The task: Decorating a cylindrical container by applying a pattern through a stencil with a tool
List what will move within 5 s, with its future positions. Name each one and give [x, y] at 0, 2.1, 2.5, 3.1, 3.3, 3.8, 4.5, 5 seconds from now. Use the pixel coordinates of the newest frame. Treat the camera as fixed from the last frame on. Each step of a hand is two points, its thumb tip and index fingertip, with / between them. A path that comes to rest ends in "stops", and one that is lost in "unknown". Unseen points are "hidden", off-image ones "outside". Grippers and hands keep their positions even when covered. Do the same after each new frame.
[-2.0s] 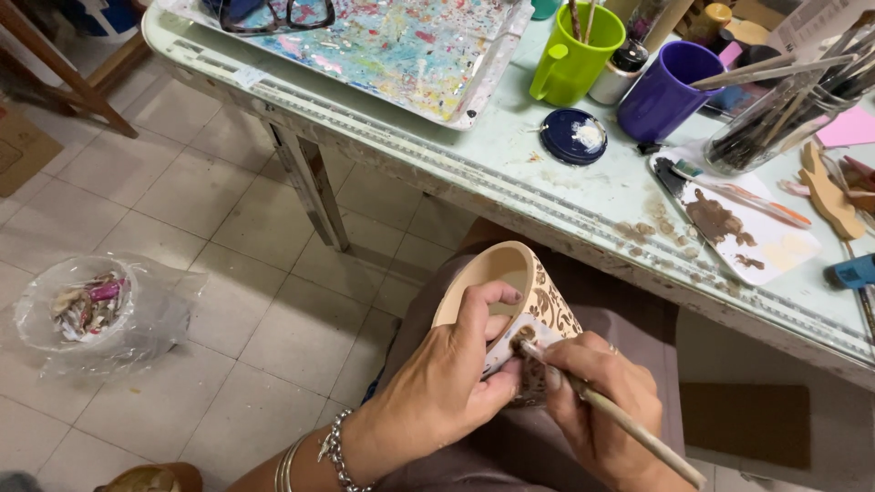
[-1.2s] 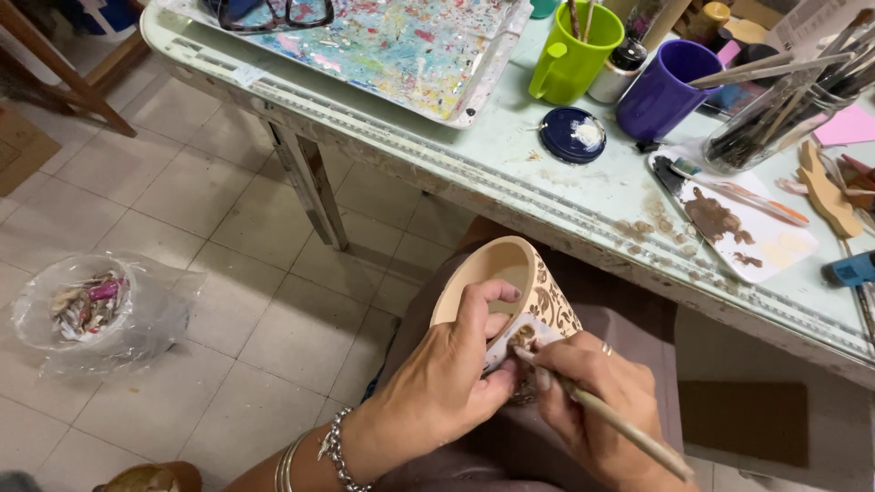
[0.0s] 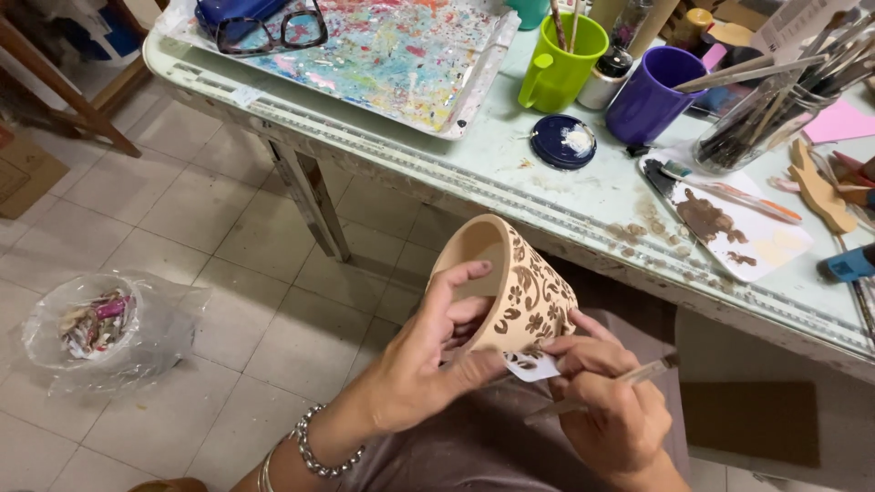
beige pot with brown floral pattern: [509, 290] [502, 365] [499, 369] [509, 360] [533, 348] [535, 365] [517, 376] [510, 364]
wooden-handled stencil brush: [602, 390] hidden hidden hidden hidden hidden [781, 354] [767, 354]
large floral stencil sheet: hidden hidden hidden [715, 366] [721, 364] [722, 369] [637, 362] [627, 360]
left hand: [504, 356]/[493, 271] [476, 335]/[497, 336] [518, 428]/[530, 388] [526, 435]/[521, 405] [503, 388]/[515, 367] [488, 347]/[510, 331] [505, 339]/[512, 332] [517, 364]/[511, 334]

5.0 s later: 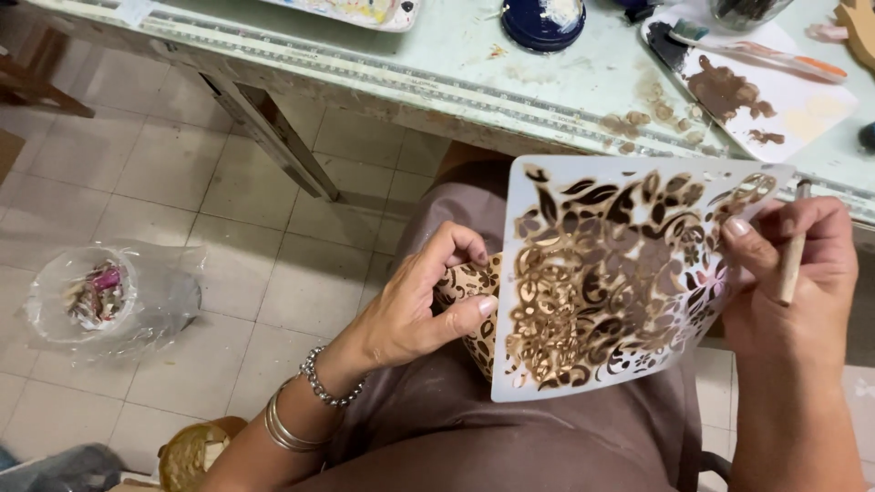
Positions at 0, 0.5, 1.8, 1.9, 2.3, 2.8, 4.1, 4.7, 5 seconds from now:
beige pot with brown floral pattern: [481, 301] [479, 298] [487, 309] [487, 310] [490, 288] [485, 299] [470, 292] [469, 287] [471, 281]
wooden-handled stencil brush: [793, 249] [785, 252] [764, 244] [761, 245] [772, 243] [793, 254] [604, 384] stops
large floral stencil sheet: [625, 273] [617, 272] [611, 275] [610, 276] [613, 276] [570, 276] [529, 261] [532, 262] [535, 265]
left hand: [486, 301]/[482, 264] [498, 321]/[479, 268] [509, 331]/[522, 290] [510, 331]/[518, 303] [502, 328]/[522, 314] [501, 325]/[518, 309] [491, 320]/[515, 290] [494, 322]/[518, 293] [493, 326]/[522, 296]
right hand: [730, 230]/[788, 232] [727, 231]/[783, 233] [707, 225]/[766, 226] [706, 225]/[762, 227] [716, 222]/[775, 229] [792, 207]/[796, 197] [547, 348]/[547, 337] [538, 354]/[539, 339] [546, 346]/[551, 334]

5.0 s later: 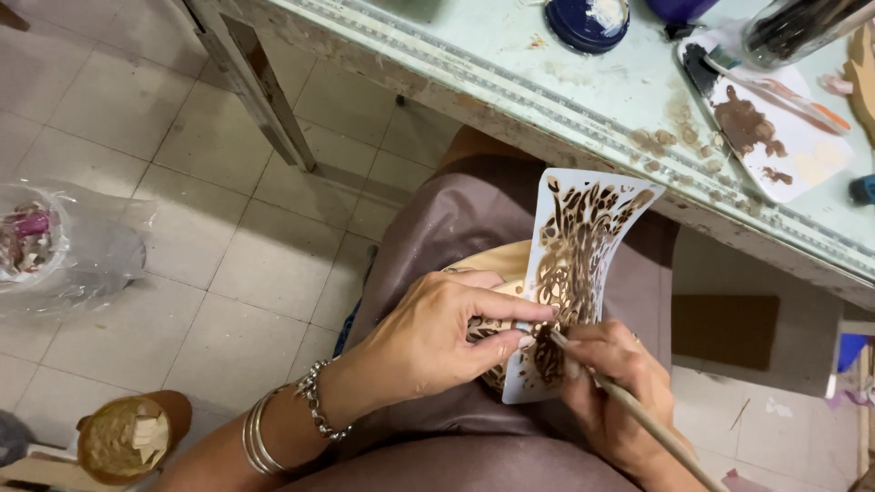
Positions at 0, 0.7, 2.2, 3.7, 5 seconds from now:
wooden-handled stencil brush: [634, 409] [636, 396] [645, 384] [638, 414] [645, 390]

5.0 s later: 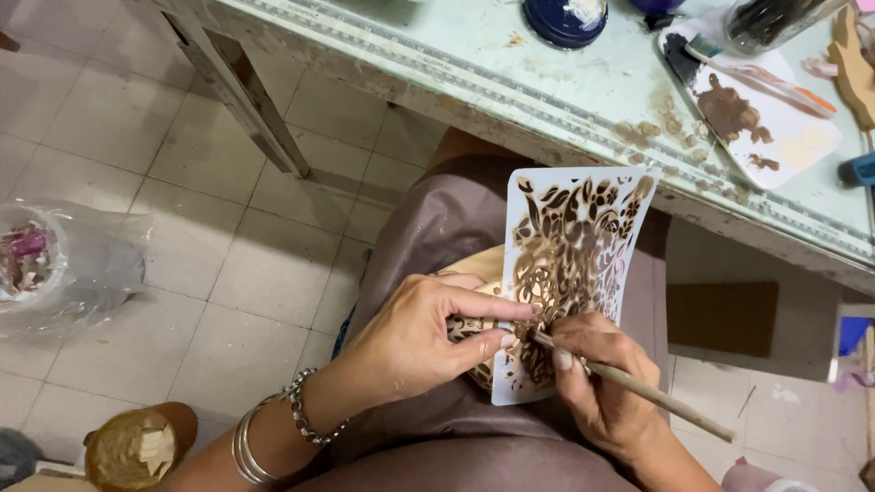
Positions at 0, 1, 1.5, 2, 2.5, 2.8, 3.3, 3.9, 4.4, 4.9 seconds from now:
beige pot with brown floral pattern: [489, 284] [490, 285] [490, 285] [488, 283] [486, 285] [483, 284] [474, 285] [484, 317] [524, 316] [512, 294]
wooden-handled stencil brush: [632, 384] [626, 382] [616, 398] [643, 377] [629, 385] [649, 385] [694, 313] [716, 316] [771, 331] [827, 347]
large floral stencil sheet: [565, 277] [568, 277] [569, 277] [567, 276] [568, 274] [563, 273] [556, 270] [603, 281] [814, 348] [721, 268]
left hand: [504, 335]/[535, 311] [504, 337]/[537, 313] [505, 337]/[538, 312] [503, 335]/[536, 311] [499, 331]/[532, 310] [497, 331]/[527, 308] [490, 327]/[523, 303] [505, 381]/[532, 269] [482, 303]/[511, 287] [468, 280]/[484, 262]
right hand: [560, 353]/[562, 344] [553, 353]/[559, 345] [551, 352]/[551, 341] [573, 351]/[581, 342] [559, 356]/[561, 353] [574, 360]/[578, 345] [672, 291]/[687, 282] [661, 287]/[695, 292] outside/[835, 282] [782, 307]/[822, 328]

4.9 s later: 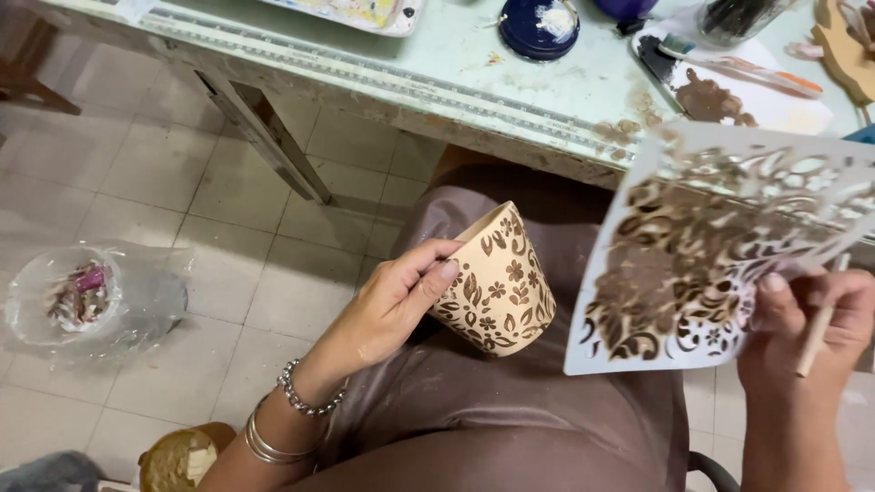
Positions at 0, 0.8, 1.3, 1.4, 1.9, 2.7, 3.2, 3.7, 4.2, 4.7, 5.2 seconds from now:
beige pot with brown floral pattern: [495, 282] [497, 273] [480, 289] [485, 293] [481, 300] [474, 254] stops
wooden-handled stencil brush: [822, 317] [788, 317] [788, 316] [831, 339] [764, 318] [748, 318] [743, 322] [738, 321] [723, 313] [726, 305] [728, 305]
large floral stencil sheet: [711, 249] [663, 259] [650, 265] [691, 253] [628, 282] [623, 260] [617, 257] [609, 259] [591, 267] [577, 270] [582, 270]
left hand: [451, 270]/[470, 256] [464, 271]/[474, 233] [467, 283]/[462, 247] [464, 277]/[463, 233] [473, 267]/[486, 233] [480, 281]/[460, 266] [501, 307]/[454, 273] [503, 311]/[481, 272] [503, 315]/[504, 280] [502, 323]/[504, 287] [507, 322]/[505, 283]
right hand: [774, 281]/[816, 299] [736, 284]/[785, 301] [734, 287]/[779, 301] [780, 289]/[796, 272] [710, 292]/[755, 306] [700, 287]/[744, 306] [696, 290]/[740, 309] [691, 288]/[733, 311] [675, 291]/[712, 299] [676, 297]/[711, 283] [681, 297]/[721, 285]

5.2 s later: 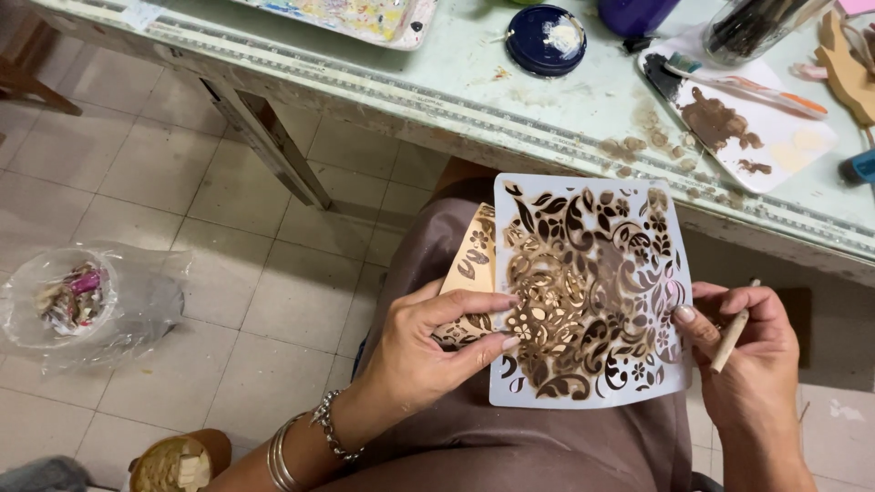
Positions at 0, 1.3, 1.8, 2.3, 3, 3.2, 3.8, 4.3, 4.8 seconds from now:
beige pot with brown floral pattern: [476, 276] [481, 283] [478, 285] [483, 286] [493, 284] [481, 280] [465, 275] stops
wooden-handled stencil brush: [734, 328] [716, 429] outside [794, 62] [781, 73] [765, 178] [628, 385] [617, 387] [617, 385]
large floral stencil sheet: [588, 290] [585, 294] [583, 311] [586, 314] [587, 315] [578, 291] [550, 282] stops
left hand: [512, 343]/[511, 303] [511, 336]/[518, 305] [509, 338]/[510, 304] [513, 337]/[518, 303] [520, 334]/[528, 303] [508, 331]/[518, 293] [503, 337]/[508, 301] stops
right hand: [686, 319]/[727, 307] [670, 393]/[671, 349] [865, 127]/[841, 130] [749, 73]/[743, 92] [760, 66]/[752, 86] [729, 154]/[719, 175] [559, 356]/[569, 344] [552, 354]/[558, 340] [550, 358]/[552, 342]

